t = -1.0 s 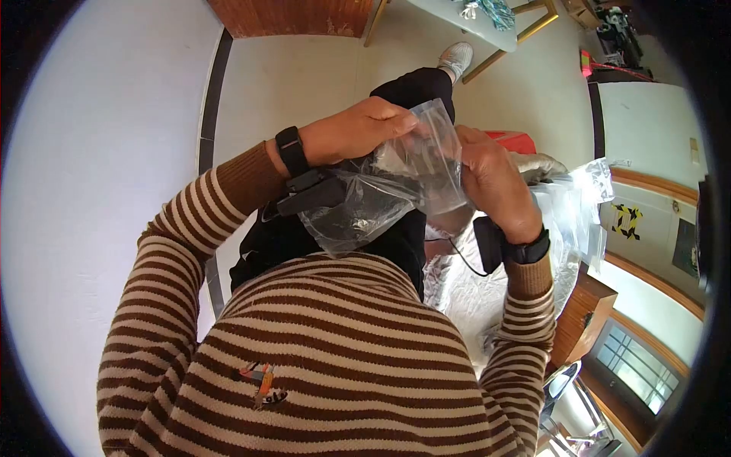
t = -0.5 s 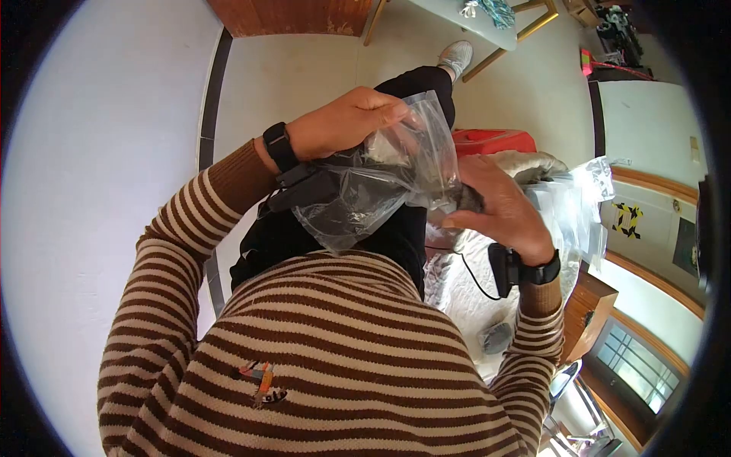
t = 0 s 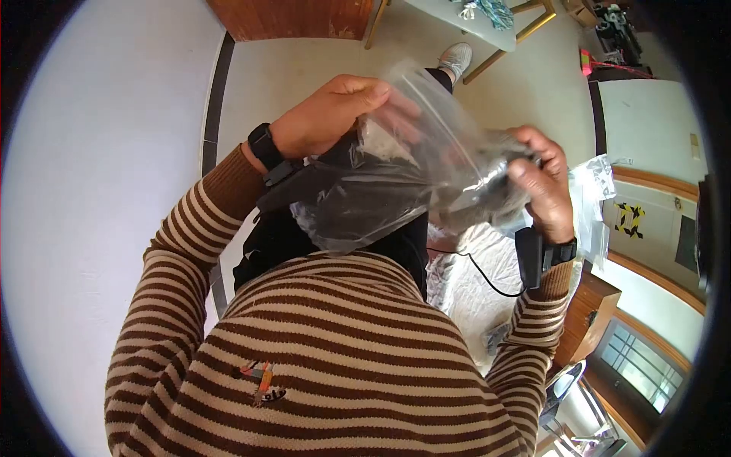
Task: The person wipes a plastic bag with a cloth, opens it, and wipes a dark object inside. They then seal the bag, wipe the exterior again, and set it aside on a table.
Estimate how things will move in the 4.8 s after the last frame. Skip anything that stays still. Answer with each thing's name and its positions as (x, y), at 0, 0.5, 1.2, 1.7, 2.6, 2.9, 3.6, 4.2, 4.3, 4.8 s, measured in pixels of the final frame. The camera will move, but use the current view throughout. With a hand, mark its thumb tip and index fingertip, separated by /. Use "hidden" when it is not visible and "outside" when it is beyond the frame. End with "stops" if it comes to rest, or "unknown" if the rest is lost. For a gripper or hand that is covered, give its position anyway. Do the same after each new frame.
clear zip bag with dark contents: (383, 166) (406, 92) (386, 81) (392, 55) (464, 82) (473, 48) (410, 27) (390, 32) (394, 37) (384, 37)
grey cloth: (485, 183) (448, 152) (482, 106) (389, 136) (405, 181) (409, 194) (430, 164) (409, 164) (410, 167) (480, 149)
left hand: (386, 89)/(413, 115) (339, 35)/(389, 40) (332, 66)/(364, 73) (319, 61)/(356, 67) (372, 19)/(421, 34) outside/(444, 4) (355, 10)/(401, 17) (376, 44)/(411, 48) (376, 47)/(410, 51) (362, 45)/(396, 50)
right hand: (508, 168)/(503, 147) (463, 122)/(463, 98) (497, 90)/(514, 66) (365, 169)/(336, 143) (450, 140)/(438, 118) (419, 172)/(398, 142) (481, 138)/(472, 113) (428, 151)/(436, 126) (422, 157)/(429, 133) (489, 140)/(501, 116)

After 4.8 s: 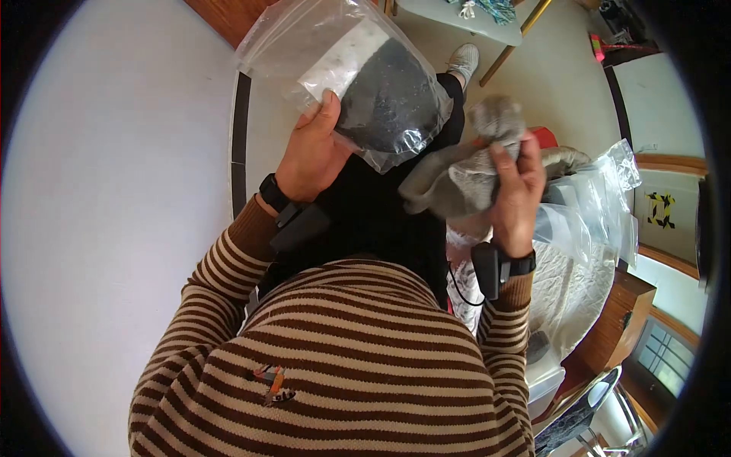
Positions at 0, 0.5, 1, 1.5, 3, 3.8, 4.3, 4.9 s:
clear zip bag with dark contents: (352, 74) (353, 70) (424, 103) (433, 127) (397, 173) (439, 197) stops
grey cloth: (468, 166) (411, 96) (501, 178) hidden (495, 239) hidden hidden hidden
left hand: (332, 88)/(368, 83) (353, 98)/(384, 88) (370, 95)/(410, 95) (375, 98)/(402, 108) (366, 160)/(384, 144) (413, 185)/(429, 182) (406, 179)/(412, 176) (405, 177)/(410, 177)
right hand: (476, 155)/(485, 127) (440, 101)/(434, 76) (484, 142)/(473, 119) (406, 192)/(398, 169) (515, 252)/(508, 229) (496, 183)/(495, 166) (497, 182)/(496, 172) (495, 185)/(496, 177)

